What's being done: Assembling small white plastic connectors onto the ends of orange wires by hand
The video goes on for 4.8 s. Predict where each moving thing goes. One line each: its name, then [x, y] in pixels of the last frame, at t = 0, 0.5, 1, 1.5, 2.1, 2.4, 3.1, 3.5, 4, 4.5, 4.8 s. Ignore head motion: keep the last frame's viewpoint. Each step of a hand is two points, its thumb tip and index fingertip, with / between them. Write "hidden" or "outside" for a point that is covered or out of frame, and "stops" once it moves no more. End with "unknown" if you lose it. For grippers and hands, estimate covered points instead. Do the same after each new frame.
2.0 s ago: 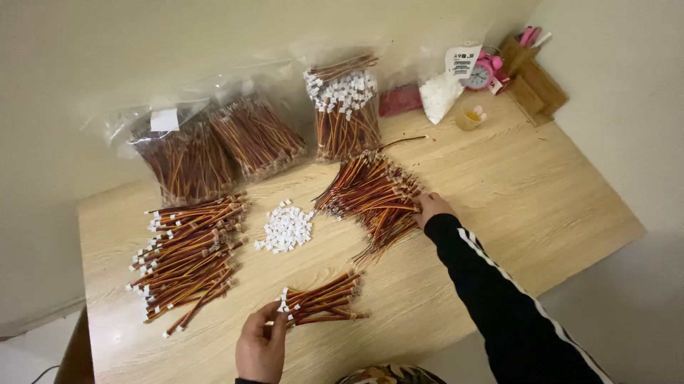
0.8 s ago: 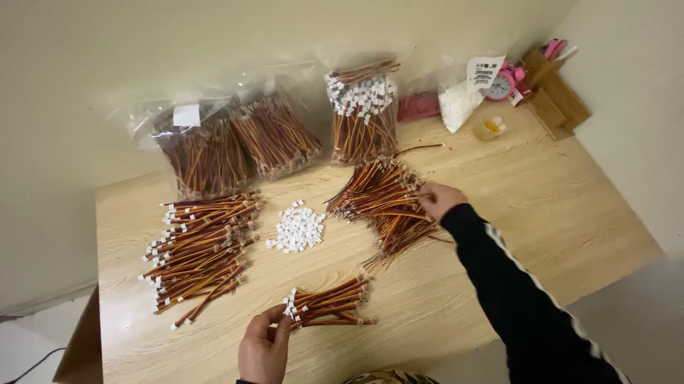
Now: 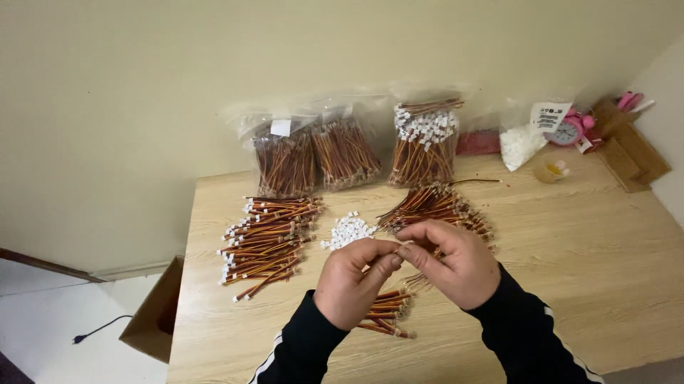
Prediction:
orange wire: [411, 244] [402, 247] [394, 261] [392, 266] [384, 291] [395, 283] [397, 263] [391, 263] [387, 285] stops
small white plastic connector: hidden hidden hidden hidden hidden hidden hidden [341, 262] [349, 286] stops
left hand: [399, 260]/[404, 250] [353, 271]/[357, 277] [354, 272]/[357, 274] [336, 266]/[347, 269] [345, 286]/[350, 291] [339, 279]/[337, 276] [340, 262]/[338, 259] [336, 259]/[342, 255] [338, 281]/[350, 276] stops
right hand: [404, 250]/[399, 240] [447, 223]/[450, 241] [360, 270]/[364, 267] [367, 268]/[370, 269] [360, 290]/[365, 291] [376, 285]/[379, 288] [377, 265]/[379, 270] [373, 266]/[375, 271] [373, 291]/[376, 294] [369, 284]/[376, 292] [368, 282]/[378, 291]

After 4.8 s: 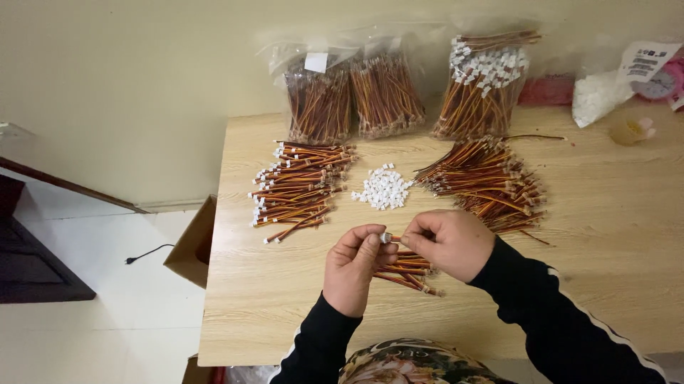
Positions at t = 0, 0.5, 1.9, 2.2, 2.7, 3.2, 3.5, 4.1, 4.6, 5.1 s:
orange wire: [427, 239] [429, 241] [429, 240] [428, 240] [428, 240] [429, 239] [427, 241] [425, 240] [413, 249] [401, 246]
small white plastic connector: [385, 238] [385, 238] [387, 237] [387, 237] [390, 235] [387, 237] [388, 237] [385, 237] [383, 239] [365, 237]
left hand: [376, 238]/[383, 231] [377, 237]/[383, 231] [383, 243]/[384, 234] [383, 241]/[384, 232] [387, 238]/[389, 231] [384, 238]/[387, 228] [384, 239]/[388, 231] [381, 236]/[386, 232] [380, 242]/[383, 238] [359, 248]/[359, 244]
right hand: [404, 239]/[414, 249] [404, 238]/[415, 247] [407, 235]/[412, 243] [407, 235]/[414, 244] [405, 233]/[414, 240] [407, 239]/[411, 241] [404, 242]/[407, 242] [401, 239]/[405, 242] [394, 236]/[399, 242] [497, 203]/[483, 194]

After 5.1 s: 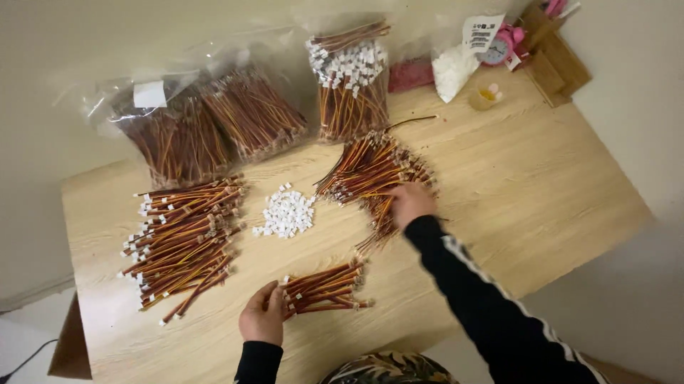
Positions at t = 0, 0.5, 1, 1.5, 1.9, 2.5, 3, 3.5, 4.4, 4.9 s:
orange wire: hidden [388, 195] [388, 194] [397, 185] [412, 170] [351, 261] [342, 254] [328, 265] [343, 276] [340, 291]
left hand: [279, 291]/[278, 285] [277, 288]/[274, 283] [279, 301]/[277, 292] [281, 304]/[277, 295] [291, 301]/[285, 285] [338, 298]/[345, 283] [301, 299]/[306, 305] [297, 293]/[301, 294] [299, 296]/[301, 295] [301, 306]/[305, 311]
right hand: [397, 204]/[383, 196] [418, 196]/[421, 193] [414, 198]/[420, 198] [427, 180]/[427, 182] [448, 155]/[454, 145] [338, 287]/[328, 268] [378, 228]/[382, 230] [330, 270]/[331, 257] [315, 287]/[324, 285] [314, 298]/[322, 303]

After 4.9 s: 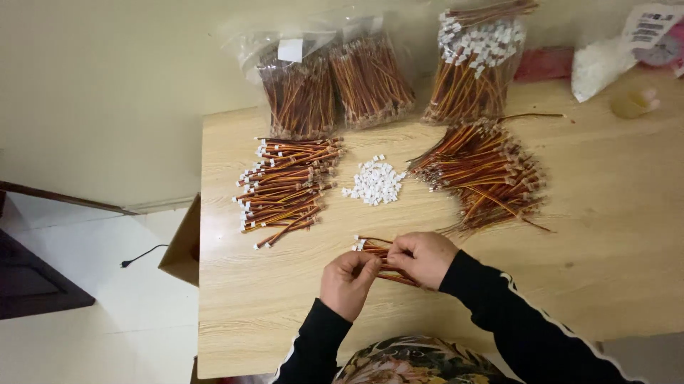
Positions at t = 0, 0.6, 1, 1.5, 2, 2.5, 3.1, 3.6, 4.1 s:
orange wire: [415, 260] [427, 237] [426, 235] [430, 243] [442, 261] stops
small white plastic connector: hidden hidden [343, 194] [365, 232] [375, 249] [383, 252] [383, 255] stops
left hand: [377, 261]/[379, 267] [350, 207]/[347, 198] [355, 207]/[351, 203] [367, 239]/[366, 221] [369, 251]/[376, 237] [375, 255]/[380, 246] [377, 259]/[381, 247] stops
right hand: [390, 258]/[396, 265] [404, 234]/[407, 239] [406, 231]/[405, 235] [405, 243]/[404, 248] [413, 263]/[416, 270] [409, 262]/[413, 269] [408, 269]/[413, 271] [410, 265]/[415, 269] [409, 263]/[415, 268]

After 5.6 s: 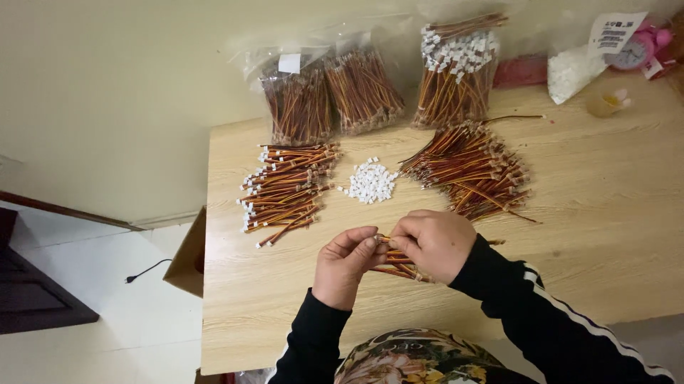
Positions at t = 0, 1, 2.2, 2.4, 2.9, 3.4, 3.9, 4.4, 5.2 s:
right hand: [395, 241]/[403, 244] [396, 241]/[401, 243] [387, 236]/[392, 237] [383, 233]/[390, 237] [385, 237]/[388, 239] [388, 231]/[393, 230] [387, 234]/[391, 235] [385, 226]/[389, 234] [380, 232]/[381, 233]

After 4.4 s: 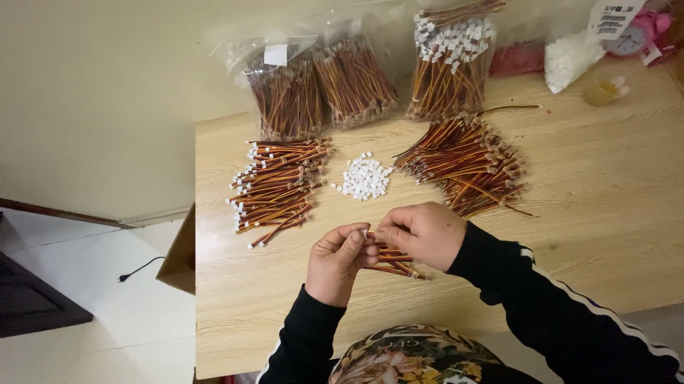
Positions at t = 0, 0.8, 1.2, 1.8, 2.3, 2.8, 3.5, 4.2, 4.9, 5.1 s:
orange wire: [408, 236] [410, 236] [408, 233] [387, 234] [384, 231] [384, 231] hidden hidden hidden hidden
small white plastic connector: [364, 233] [366, 233] [365, 230] [354, 231] [347, 230] [347, 230] hidden hidden hidden hidden
orange wire: hidden hidden hidden hidden hidden hidden [444, 216] [416, 205] [407, 198] [399, 212]
left hand: [360, 234]/[367, 227] [362, 238]/[367, 232] [358, 235]/[364, 228] [352, 238]/[356, 235] [352, 254]/[354, 253] [352, 257]/[340, 249] [422, 228]/[407, 189] [397, 216]/[401, 221] [361, 227]/[363, 234] [372, 227]/[373, 232]
right hand: [378, 229]/[382, 237] [372, 236]/[374, 237] [377, 231]/[375, 237] [364, 233]/[370, 237] [458, 198]/[453, 186] [499, 197]/[493, 189] [466, 193]/[467, 197] [403, 202]/[412, 207] [451, 169]/[460, 143] [387, 219]/[385, 209]

